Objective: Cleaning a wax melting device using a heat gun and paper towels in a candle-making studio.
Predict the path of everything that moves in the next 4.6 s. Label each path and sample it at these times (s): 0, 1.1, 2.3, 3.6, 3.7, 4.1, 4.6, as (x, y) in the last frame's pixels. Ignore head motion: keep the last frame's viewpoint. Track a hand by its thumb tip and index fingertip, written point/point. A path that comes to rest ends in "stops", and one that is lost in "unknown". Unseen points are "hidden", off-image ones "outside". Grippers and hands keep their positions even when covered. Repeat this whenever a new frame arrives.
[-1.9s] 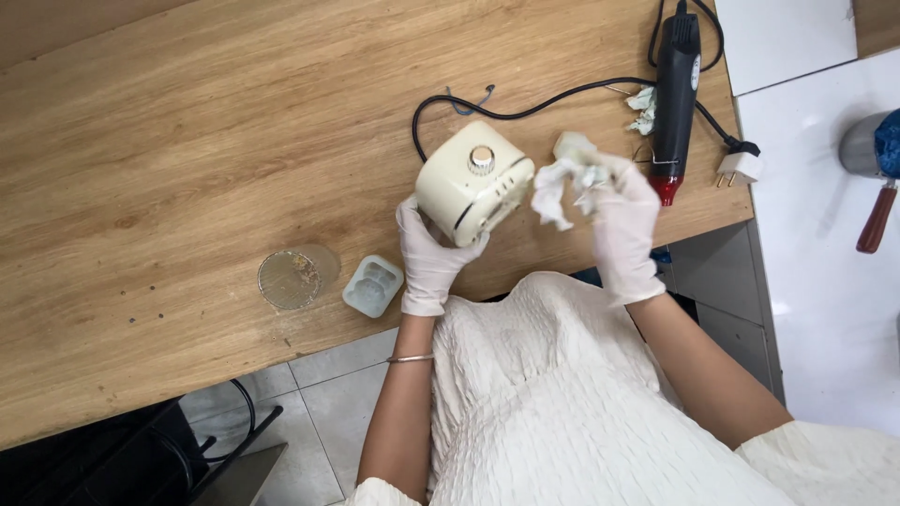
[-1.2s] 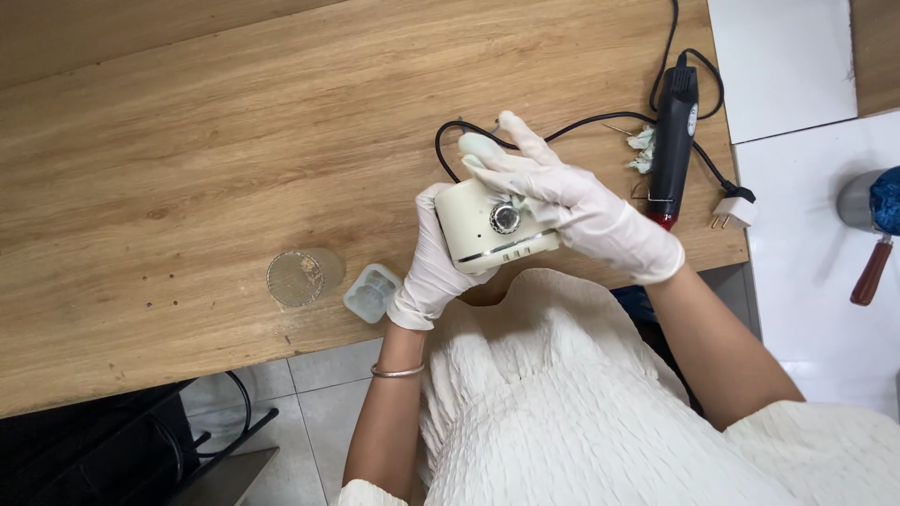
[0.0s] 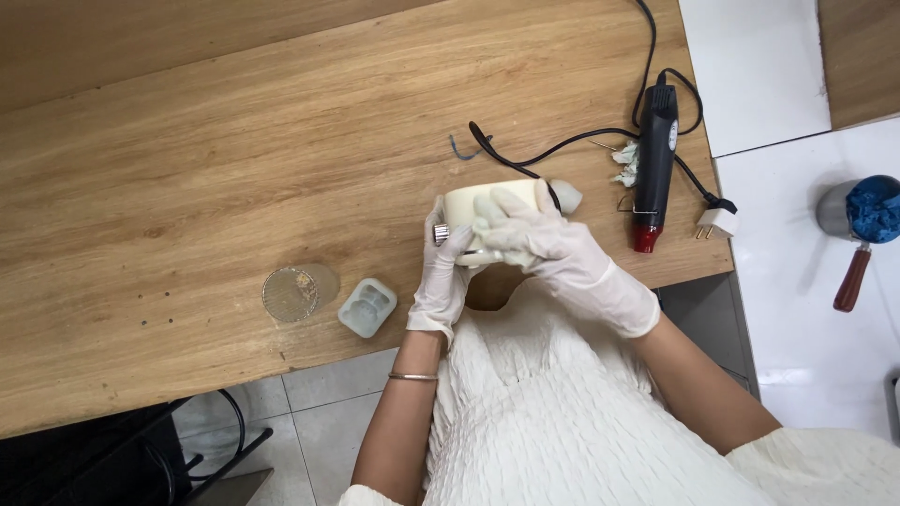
cream electric wax melter: (489, 215) (458, 216) (457, 229) (457, 224) (459, 220) (454, 220) (450, 218)
black heat gun with red nozzle: (654, 164) (671, 154) (452, 141) (482, 131) (492, 124) (506, 137) (513, 146)
crumpled white paper towel: (495, 233) (560, 257) stops
left hand: (466, 222)/(449, 196) (453, 234)/(430, 235) (494, 253)/(399, 219) stops
right hand: (514, 254)/(492, 232) (661, 105)/(708, 79) (417, 134)/(463, 83) (446, 108)/(493, 73) (458, 106)/(507, 73) (471, 122)/(522, 81) (476, 129)/(523, 91)

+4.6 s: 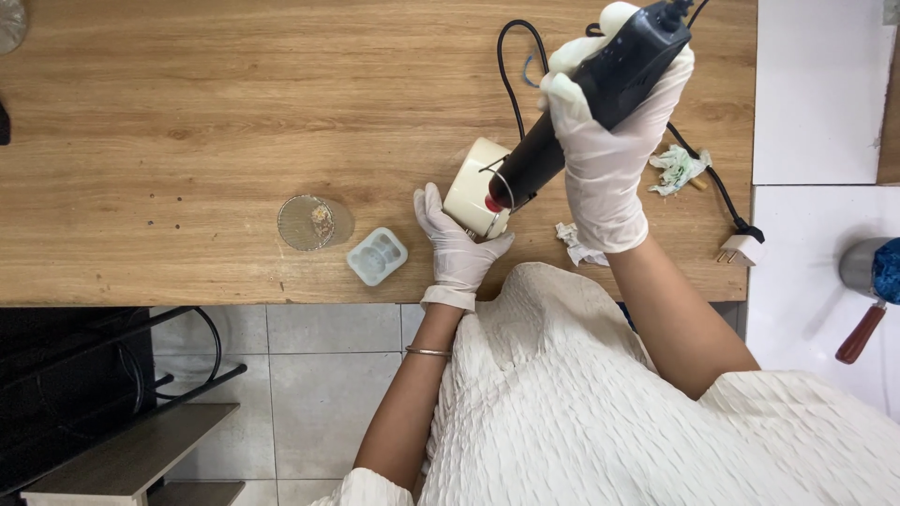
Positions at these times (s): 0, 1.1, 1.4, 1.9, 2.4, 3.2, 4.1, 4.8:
cream electric wax melter: (482, 190) (488, 190) (490, 191) (473, 212) (473, 218) (482, 210) (485, 182) (494, 185)
black heat gun with red nozzle: (588, 105) (624, 66) (617, 72) (592, 90) (541, 94) (525, 76) (569, 125) (628, 98)
left hand: (513, 235)/(427, 183) (515, 238)/(431, 184) (516, 234)/(436, 181) (488, 251)/(428, 208) (488, 256)/(425, 212) (492, 251)/(427, 204) (506, 238)/(427, 179) (486, 265)/(394, 212)
right hand: (552, 82)/(619, 43) (645, 9)/outside outside (630, 8)/outside (554, 33)/outside (500, 36)/outside (534, 102)/(593, 41) (594, 67)/(682, 44)

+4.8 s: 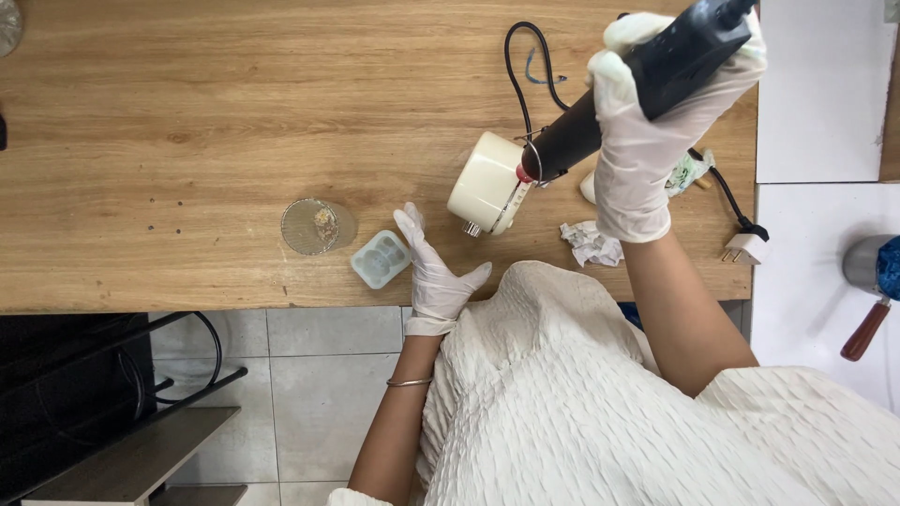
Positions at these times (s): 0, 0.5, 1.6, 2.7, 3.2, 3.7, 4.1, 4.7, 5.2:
cream electric wax melter: (489, 184) (489, 184) (489, 184) (503, 183) (505, 186) (509, 189) (522, 182) (495, 201) (484, 207)
black heat gun with red nozzle: (630, 91) (610, 80) (729, 138) (690, 204) stops
crumpled white paper towel: (591, 243) (591, 243) (591, 243) (570, 214) (511, 127) (529, 142) (505, 223) (605, 133) (551, 184)
left hand: (488, 264)/(395, 212) (489, 263)/(402, 203) (538, 243)/(453, 187) (537, 220)/(461, 174) (527, 227)/(466, 181) (531, 221)/(464, 176) (524, 214)/(461, 166) (520, 231)/(458, 185) (515, 230)/(455, 172)
right hand: (596, 60)/(684, 35) (615, 18)/(702, 7) (709, 117)/(759, 80) (587, 220)/(574, 200) (519, 133)/(519, 134) (528, 166)/(539, 167) (517, 235)/(508, 230) (596, 122)/(588, 122) (551, 171)/(539, 173)

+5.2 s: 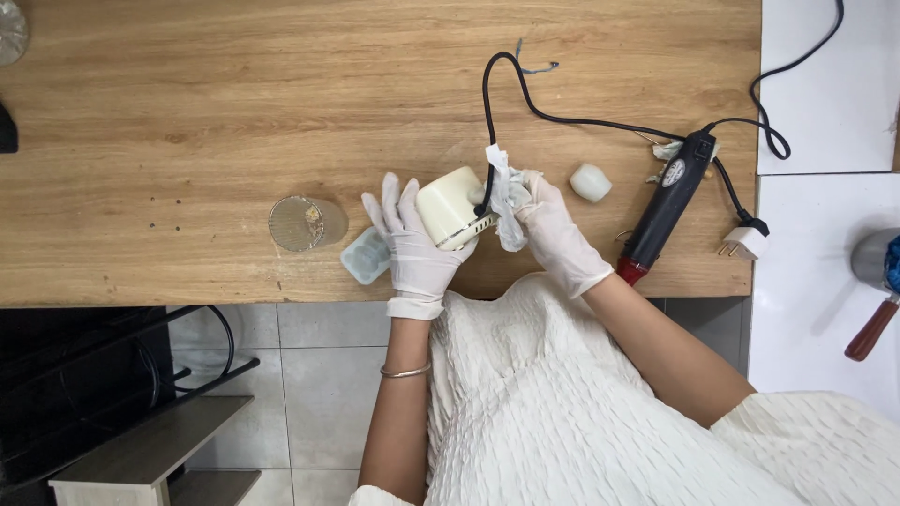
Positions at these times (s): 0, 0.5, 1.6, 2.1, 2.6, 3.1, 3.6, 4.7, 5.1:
cream electric wax melter: (457, 208) (473, 228) (489, 227) (490, 225) (489, 229) (487, 229) (488, 229) (489, 224) (492, 222)
black heat gun with red nozzle: (668, 205) (668, 205) (744, 160) (648, 136) (535, 143) (505, 149) (487, 146) (549, 134) (539, 139)
crumpled white paper towel: (505, 197) (478, 174) (522, 213) stops
left hand: (478, 237)/(412, 182) (493, 253)/(426, 203) (495, 259)/(445, 208) (496, 258)/(445, 208) (495, 258)/(444, 207) (495, 257)/(446, 207) (495, 256)/(444, 205) (497, 257)/(443, 204) (500, 250)/(448, 205)
right hand: (513, 178)/(503, 179) (498, 184)/(502, 176) (853, 99)/(774, 94) (796, 96)/(729, 65) (588, 113)/(594, 57) (536, 110)/(556, 63) (507, 111)/(535, 53) (578, 70)/(596, 45) (575, 91)/(590, 60)

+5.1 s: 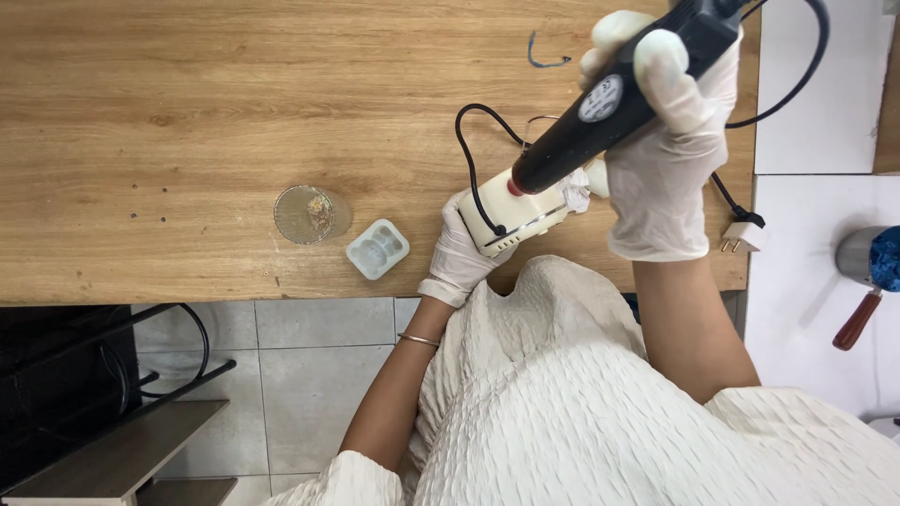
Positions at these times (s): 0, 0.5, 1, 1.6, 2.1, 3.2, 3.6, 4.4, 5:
cream electric wax melter: (513, 211) (511, 195) (506, 200) (496, 217) (495, 223) (510, 199) (506, 202) (492, 214) (515, 213)
black heat gun with red nozzle: (622, 98) (663, 103) (656, 110) (673, 110) (644, 102) (643, 109) (661, 119) (683, 143) (777, 178)
left hand: (519, 240)/(469, 193) (528, 232)/(472, 186) (524, 234)/(468, 191) (513, 249)/(465, 203) (515, 250)/(472, 208) (504, 231)/(470, 164) (503, 236)/(467, 169) (493, 251)/(457, 188) (502, 258)/(487, 194)
right hand: (662, 51)/(666, 27) (700, 67)/(717, 23) (696, 80)/(700, 38) (753, 62)/(736, 33) (724, 46)/(707, 28) (706, 82)/outside (695, 92)/(703, 18) (774, 103)/(769, 71) outside/(872, 139)

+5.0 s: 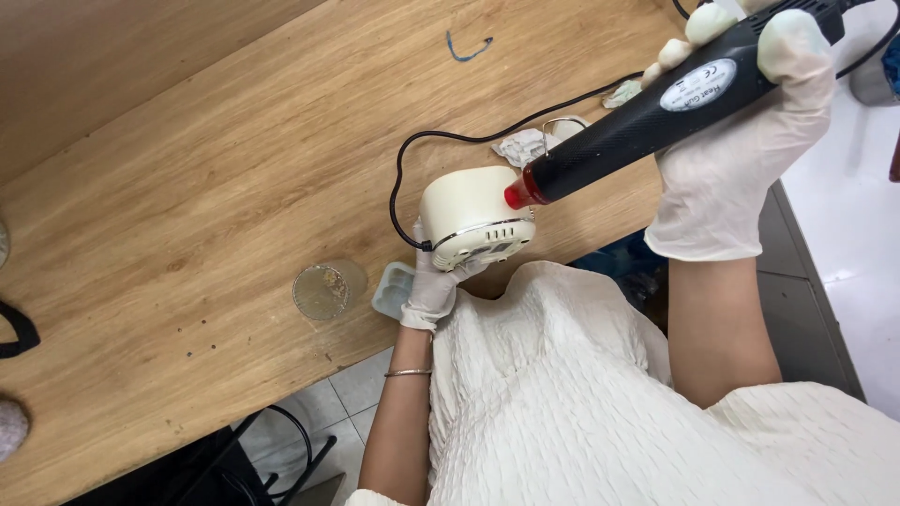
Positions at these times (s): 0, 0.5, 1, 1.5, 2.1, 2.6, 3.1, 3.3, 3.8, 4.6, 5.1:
cream electric wax melter: (477, 218) (489, 204) (510, 201) (486, 221) (485, 231) (479, 229) (471, 215) (465, 210) (426, 201) (430, 198) (448, 183)
black heat gun with red nozzle: (671, 105) (662, 99) (738, 24) (687, 18) (635, 62) stops
crumpled white paper towel: (525, 146) (525, 146) (525, 146) (525, 146) (525, 146) (473, 211) (469, 221) (453, 158) (453, 168) (426, 139) (485, 155)
left hand: (482, 265)/(445, 211) (492, 244)/(458, 208) (518, 241)/(472, 201) (508, 246)/(440, 223) (509, 249)/(433, 229) (495, 247)/(435, 206) (487, 241)/(431, 202) (484, 240)/(423, 202) (462, 229)/(391, 205) (464, 222)/(394, 204) (473, 215)/(403, 183)
right hand: (778, 49)/(739, 31) (736, 68)/(715, 8) outside outside (541, 136)/(529, 115) (484, 215)/(475, 216) (487, 209)/(485, 207) (469, 165)/(457, 164) (464, 186)/(468, 190) (446, 155)/(446, 165) (493, 162)/(487, 147)

